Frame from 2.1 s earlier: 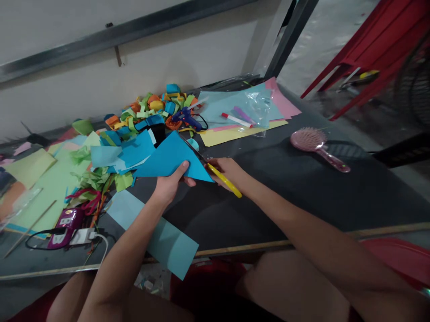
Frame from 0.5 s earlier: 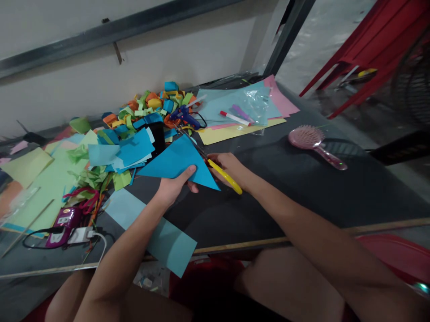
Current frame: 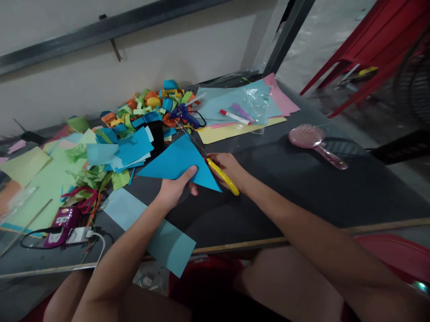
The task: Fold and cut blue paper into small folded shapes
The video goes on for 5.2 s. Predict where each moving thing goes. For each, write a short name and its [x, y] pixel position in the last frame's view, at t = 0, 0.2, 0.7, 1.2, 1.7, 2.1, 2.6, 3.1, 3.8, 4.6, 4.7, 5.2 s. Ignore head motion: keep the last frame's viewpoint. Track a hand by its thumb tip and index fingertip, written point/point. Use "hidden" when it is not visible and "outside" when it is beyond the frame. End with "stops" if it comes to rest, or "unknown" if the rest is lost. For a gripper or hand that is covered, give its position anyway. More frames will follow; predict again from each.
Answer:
bright blue paper: [181, 162] [182, 162] [182, 163] [183, 162] [182, 162] [183, 162] [183, 162] [177, 160] [163, 152] [188, 137] [187, 137] [188, 144]
red and yellow scissors: [210, 163] [210, 163] [211, 163] [211, 162] [211, 162] [211, 161] [211, 160] [233, 138] [240, 137] stops
left hand: [197, 166]/[195, 175] [198, 166]/[195, 179] [199, 168]/[195, 179] [201, 168]/[195, 179] [202, 168]/[196, 179] [202, 168]/[196, 178] [202, 168]/[197, 178] [193, 164]/[193, 173] [178, 154]/[176, 154] [164, 152]/[163, 160] [163, 151]/[163, 158] [172, 156]/[170, 157]
right hand: [201, 169]/[201, 172] [200, 169]/[200, 171] [201, 169]/[201, 173] [202, 166]/[204, 171] [203, 166]/[205, 171] [203, 166]/[207, 173] [202, 163]/[210, 173] [230, 144]/[238, 142] [198, 162]/[199, 170] [216, 138]/[217, 148] [217, 137]/[216, 147] [210, 147]/[210, 146]

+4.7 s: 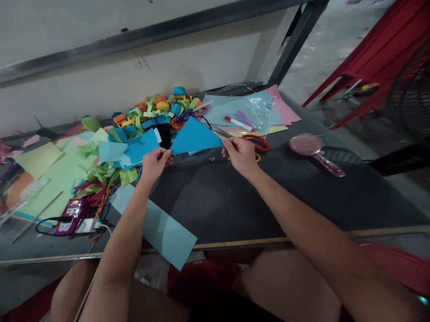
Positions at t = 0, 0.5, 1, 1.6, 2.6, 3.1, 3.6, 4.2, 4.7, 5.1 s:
bright blue paper: [195, 139] [195, 145] [197, 143] [197, 158] [197, 152] [190, 149] [192, 147] [198, 150] [193, 151] [193, 147]
long light blue paper strip: [155, 224] [155, 224] [155, 224] [155, 224] [155, 224] [155, 224] [169, 209] [189, 188] stops
left hand: [172, 150]/[171, 157] [180, 155]/[178, 156] [177, 153]/[173, 160] [177, 153]/[177, 152] unknown
right hand: [223, 140]/[222, 149] [217, 149]/[216, 148] [215, 149]/[216, 150] [216, 150]/[213, 150] [212, 147]/[212, 147] [212, 147]/[210, 147] [213, 148]/[211, 147] [220, 140]/[217, 140] [216, 144]/[213, 132] unknown

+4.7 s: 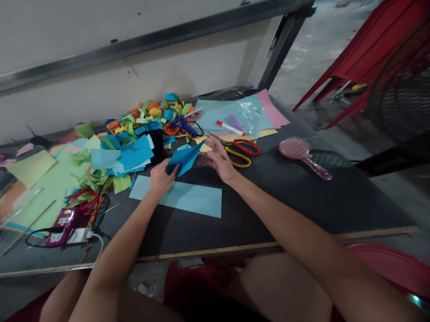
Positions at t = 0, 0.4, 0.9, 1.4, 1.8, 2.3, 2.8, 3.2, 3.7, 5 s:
bright blue paper: [185, 157] [183, 155] [185, 155] [187, 155] [186, 156] [188, 159] [189, 160] [194, 176] [201, 189] [197, 179]
left hand: [178, 166]/[176, 164] [175, 162]/[173, 158] [170, 159]/[162, 175] [170, 161]/[159, 173] [168, 160]/[158, 173] [171, 161]/[160, 174] [179, 166]/[173, 172] [175, 170]/[178, 173] [191, 187]/[194, 166] [187, 172]/[189, 168]

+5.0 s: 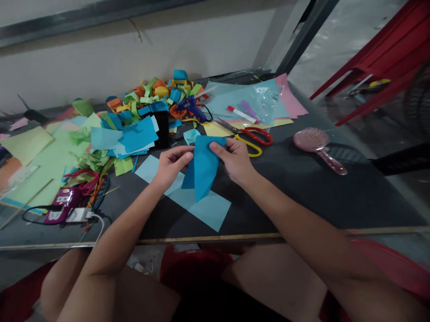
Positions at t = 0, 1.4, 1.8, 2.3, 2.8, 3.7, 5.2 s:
bright blue paper: [204, 164] [192, 161] [192, 158] [190, 158] [195, 165] [199, 151] [193, 155]
left hand: [195, 155]/[196, 152] [189, 147]/[189, 150] [185, 144]/[183, 149] [184, 145]/[185, 147] [189, 154]/[191, 151] [186, 149]/[187, 154] [186, 149]/[179, 140]
right hand: [211, 143]/[207, 149] [196, 157]/[213, 168] [195, 169]/[199, 168] [206, 150]/[200, 137] [204, 157]/[196, 160] [202, 156]/[200, 160] [196, 176]/[198, 173]

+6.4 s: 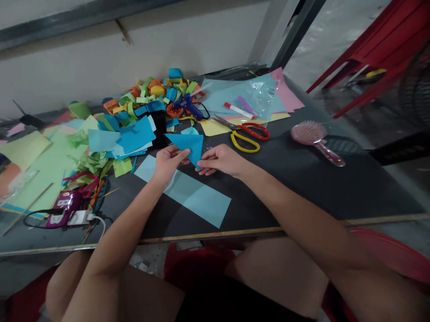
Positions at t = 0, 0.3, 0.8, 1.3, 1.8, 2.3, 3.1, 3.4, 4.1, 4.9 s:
bright blue paper: [190, 145] [190, 144] [191, 144] [191, 144] [191, 144] [191, 144] [193, 153] [196, 154] [196, 150] [198, 144]
left hand: [192, 150]/[187, 152] [192, 149]/[187, 152] [192, 148]/[187, 153] [192, 148]/[187, 155] [191, 148]/[186, 156] [192, 148]/[187, 156] [197, 157]/[190, 162] [199, 159]/[195, 162] [199, 160]/[198, 163] [204, 168]/[200, 170]
right hand: [193, 167]/[197, 166] [193, 165]/[195, 166] [193, 166]/[195, 166] [193, 165]/[195, 166] [193, 166]/[195, 167] [193, 167]/[195, 167] [203, 146]/[203, 150] [202, 147]/[201, 151] [203, 144]/[201, 148] [204, 142]/[203, 144]

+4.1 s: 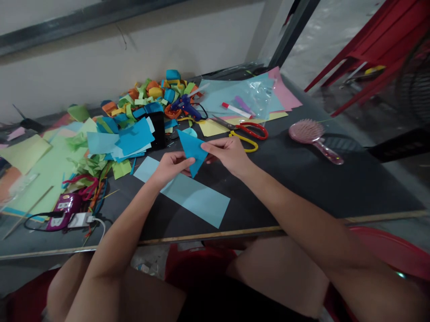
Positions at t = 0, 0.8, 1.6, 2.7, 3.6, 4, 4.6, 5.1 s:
bright blue paper: [193, 151] [196, 145] [187, 156] [187, 169] [189, 167] [193, 144] [201, 134] [195, 143]
left hand: [197, 161]/[197, 164] [202, 169]/[199, 171] [192, 157]/[191, 150] [175, 148]/[179, 145] [171, 144]/[177, 142] [199, 164]/[196, 169] [179, 147]/[184, 155] [187, 155]/[186, 153]
right hand: [200, 145]/[199, 149] [201, 143]/[200, 146] [194, 153]/[192, 153] [190, 165]/[190, 167] [192, 163]/[193, 164] [199, 146]/[199, 149] [205, 140]/[209, 147] [196, 152]/[197, 154]

